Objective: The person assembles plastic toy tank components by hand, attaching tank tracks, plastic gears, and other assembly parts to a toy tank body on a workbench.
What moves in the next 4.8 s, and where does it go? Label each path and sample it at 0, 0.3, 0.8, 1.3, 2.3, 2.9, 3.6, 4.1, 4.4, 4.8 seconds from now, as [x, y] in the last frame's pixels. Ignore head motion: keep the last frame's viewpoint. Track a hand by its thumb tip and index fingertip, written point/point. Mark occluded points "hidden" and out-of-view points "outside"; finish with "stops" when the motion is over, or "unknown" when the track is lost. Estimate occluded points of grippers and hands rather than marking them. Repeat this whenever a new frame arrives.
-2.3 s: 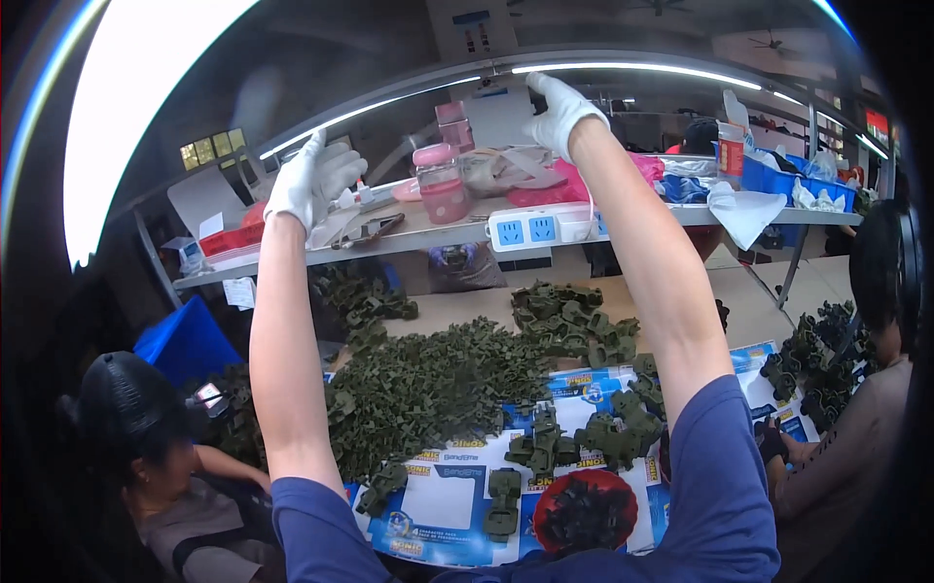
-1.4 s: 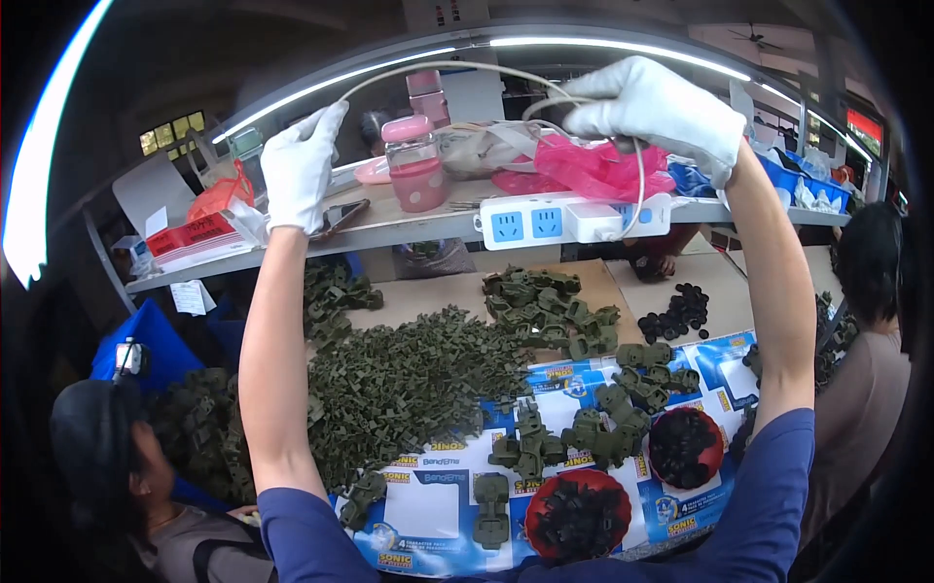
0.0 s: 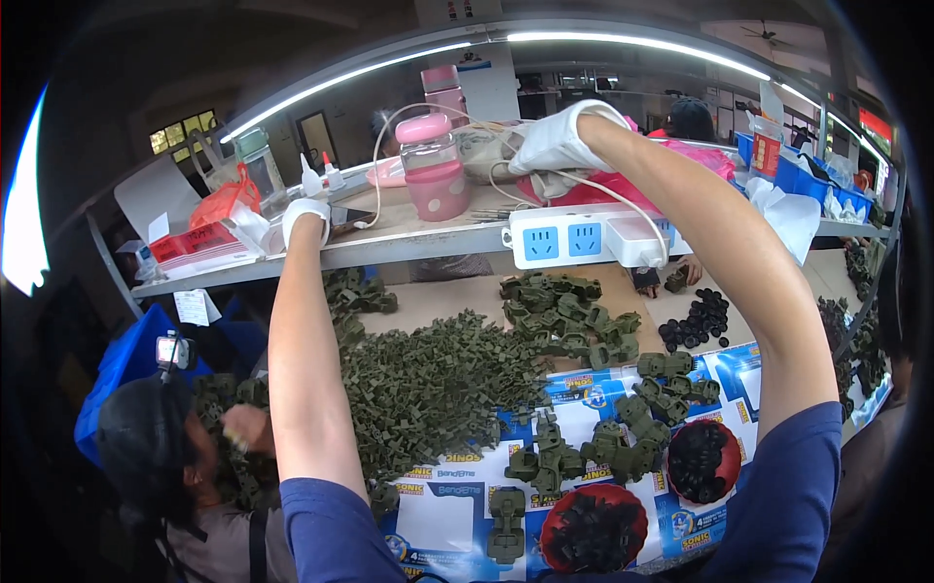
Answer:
white charging cable: [438, 106] [480, 88] [581, 117] hidden hidden hidden hidden hidden hidden hidden
green toy vehicle body: hidden hidden hidden hidden hidden hidden [574, 528] [495, 572] [512, 577] [552, 575]
black plastic toy part: hidden hidden hidden hidden hidden hidden hidden hidden [614, 498] [581, 528]
left hand: [325, 193]/[320, 197] [385, 147]/[370, 167] [386, 156]/[357, 147] [325, 236]/[329, 203] outside/[500, 581] [522, 567]/[517, 558] [571, 506]/[558, 483] [474, 535]/[508, 539] [504, 535]/[526, 539] [570, 551]/[567, 524]
right hand: [517, 166]/[534, 176] [517, 145]/[536, 157] [547, 87]/[586, 79] unknown

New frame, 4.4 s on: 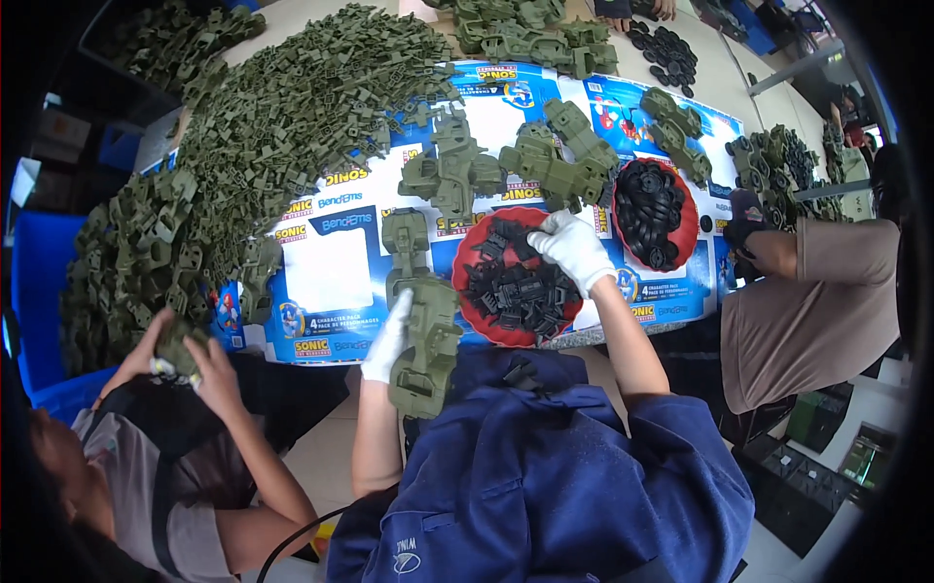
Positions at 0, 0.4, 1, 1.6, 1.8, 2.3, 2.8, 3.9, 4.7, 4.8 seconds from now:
green toy vehicle body: [425, 347] [472, 350] [469, 350] [477, 342] [477, 344] [477, 345] [471, 343] [580, 176] [609, 159] [609, 159]
green toy vehicle body: hidden [370, 231] [370, 231] [370, 231] [370, 231] [370, 231] [370, 231] [373, 229] [365, 294] [367, 296]
black plastic toy part: [543, 233] [503, 279] [515, 267] [505, 256] [506, 257] [502, 259] [492, 259] hidden hidden hidden
left hand: [404, 287]/[435, 288] [490, 316]/[483, 269] [474, 292]/[475, 259] [480, 273]/[488, 260] [481, 275]/[490, 263] [478, 275]/[492, 269] [472, 272]/[482, 254] [373, 227]/[334, 218] [359, 309]/[362, 265] [380, 324]/[365, 267]
right hand: [532, 241]/[541, 237] [515, 282]/[513, 263] [534, 281]/[509, 242] [528, 230]/[490, 245] [529, 224]/[488, 249] [517, 228]/[485, 253] [511, 256]/[487, 246] [619, 138]/[637, 136] [502, 251]/[503, 236] [503, 250]/[505, 236]

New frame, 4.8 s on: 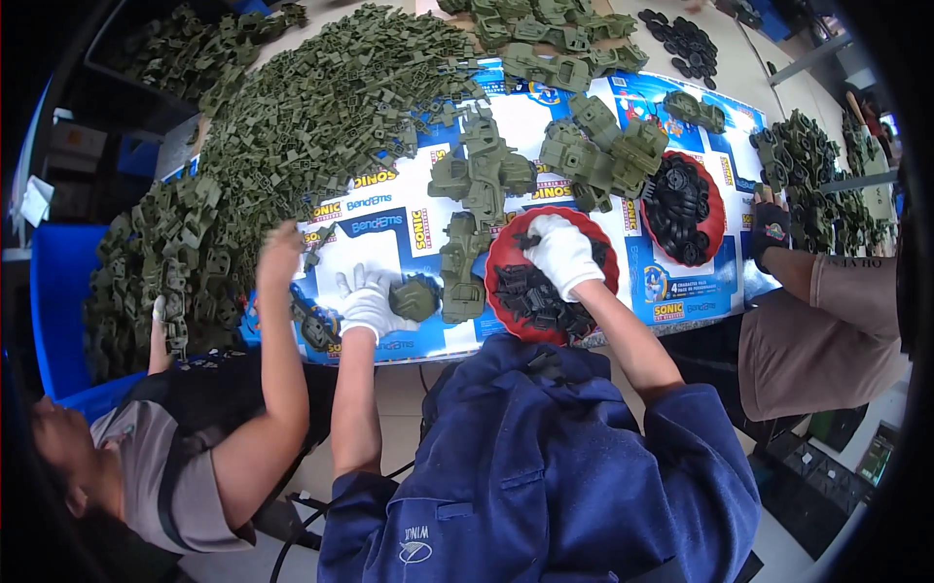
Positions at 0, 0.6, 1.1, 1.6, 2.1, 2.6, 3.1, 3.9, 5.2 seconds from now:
green toy vehicle body: [397, 297] [455, 354] [478, 351] [483, 360] [485, 361] [485, 360] [507, 334] [511, 346] [537, 57]
green toy vehicle body: [464, 267] [464, 267] [464, 267] [464, 267] [464, 267] [464, 267] [464, 267] [464, 267] [442, 238]
black plastic toy part: [527, 240] [490, 275] [501, 257] [504, 263] [506, 263] [509, 259] [503, 241] [502, 275] hidden
left hand: [410, 325]/[394, 268] [476, 332]/[451, 261] [495, 308]/[473, 260] [519, 326]/[470, 255] [522, 325]/[480, 253] [528, 324]/[490, 250] [524, 297]/[480, 235] [507, 305]/[487, 265] [452, 265]/[418, 243]
right hand: [533, 249]/[534, 235] [504, 294]/[475, 259] [535, 263]/[511, 242] [527, 282]/[503, 253] [532, 280]/[506, 252] [533, 274]/[508, 249] [510, 284]/[508, 215] [506, 297]/[507, 257] [569, 85]/[576, 69]

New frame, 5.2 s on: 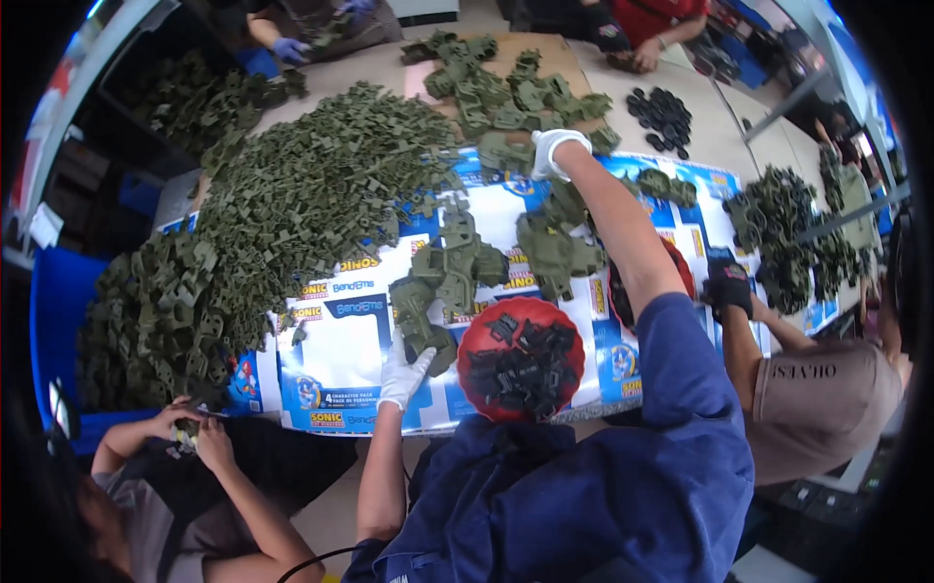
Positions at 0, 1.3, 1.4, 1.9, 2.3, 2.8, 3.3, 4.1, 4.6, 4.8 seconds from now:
green toy vehicle body: [514, 152] [548, 210] stops
green toy vehicle body: [422, 326] [439, 407] [445, 413] [451, 386] [487, 369] [486, 416] [484, 414] [497, 411] [487, 438] [518, 362]
black plastic toy part: hidden hidden [501, 322] [502, 317] [518, 293] [510, 336] [520, 332] [497, 330] [487, 370] hidden
left hand: [432, 349]/[401, 326] [423, 370]/[426, 347] [423, 377]/[424, 355] [410, 353]/[420, 338] [351, 423]/[408, 374] [506, 426]/[492, 356] [502, 402]/[499, 356] [509, 398]/[484, 341] [483, 404]/[472, 355] [408, 336]/[422, 322]
right hand: [544, 176]/[552, 157] [506, 326]/[514, 310] [499, 335]/[511, 315] [510, 314]/[506, 293] [533, 285]/[513, 291] [517, 346]/[507, 316] [548, 339]/[512, 316] [499, 405]/[505, 315] [485, 409]/[491, 356] [526, 319]/[541, 280]

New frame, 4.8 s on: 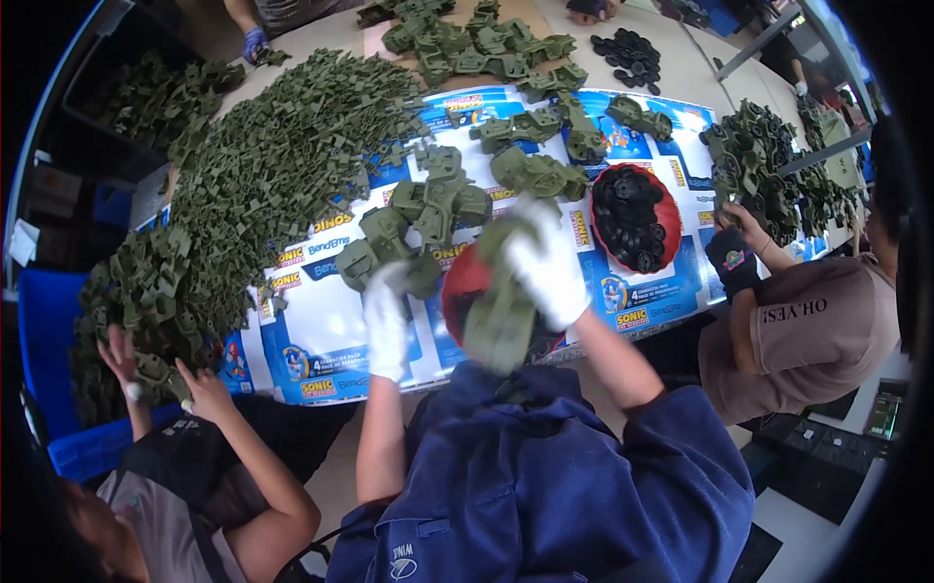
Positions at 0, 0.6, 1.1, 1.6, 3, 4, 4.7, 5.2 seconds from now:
green toy vehicle body: [504, 294] [598, 174] stops
green toy vehicle body: [360, 265] [383, 309] [386, 315] [407, 324] [447, 376] [467, 362] [492, 262] [531, 74]
black plastic toy part: hidden hidden hidden [502, 267] [481, 284] [461, 275] hidden hidden
left hand: [386, 281]/[401, 267] [392, 340]/[378, 321] [410, 349]/[408, 298] [428, 345]/[396, 306] [486, 339]/[468, 302] [477, 343]/[436, 262] [439, 258]/[439, 242] [446, 313]/[444, 308]
right hand: [507, 249]/[520, 208] [566, 216]/[571, 192] [507, 289]/[505, 280] [510, 264]/[505, 250] [509, 300]/[478, 278] [483, 370]/[461, 255] [490, 209]/[505, 177] [551, 82]/[544, 69]

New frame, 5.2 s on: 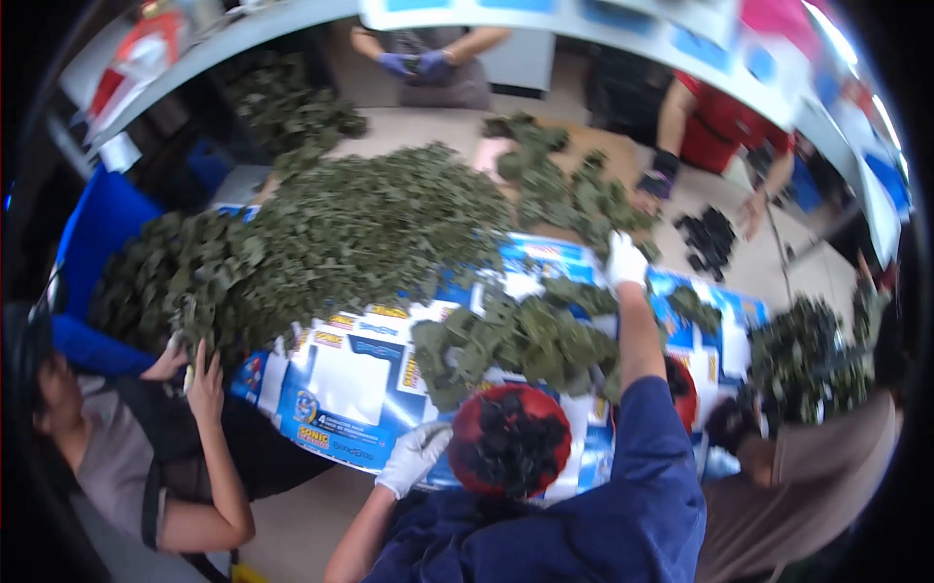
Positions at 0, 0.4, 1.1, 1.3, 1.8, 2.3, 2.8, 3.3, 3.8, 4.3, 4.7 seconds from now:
green toy vehicle body: [438, 364] [438, 364] [408, 449] [411, 461] [428, 487] [429, 487] [431, 488] [458, 482] [454, 500] [630, 335] hidden
black plastic toy part: hidden hidden hidden [494, 408] [465, 446] [483, 424] [478, 425] [464, 416] [465, 442] hidden hidden
left hand: [448, 435]/[449, 428] [434, 420]/[436, 412] [402, 430]/[415, 416] [419, 457]/[422, 422] [439, 501]/[458, 423] [443, 478]/[461, 427] [446, 469]/[466, 439] [470, 476]/[451, 401] [460, 468]/[457, 426] [438, 424]/[445, 417] [443, 458]/[441, 451]
right hand: [618, 248]/[615, 233] [604, 258]/[598, 224] [511, 408]/[511, 396] [493, 411]/[505, 402] [475, 453]/[456, 437] [494, 437]/[478, 410] [500, 440]/[479, 414] [460, 475]/[480, 398] [470, 458]/[476, 432] [613, 284]/[613, 282] [591, 237]/[599, 209]

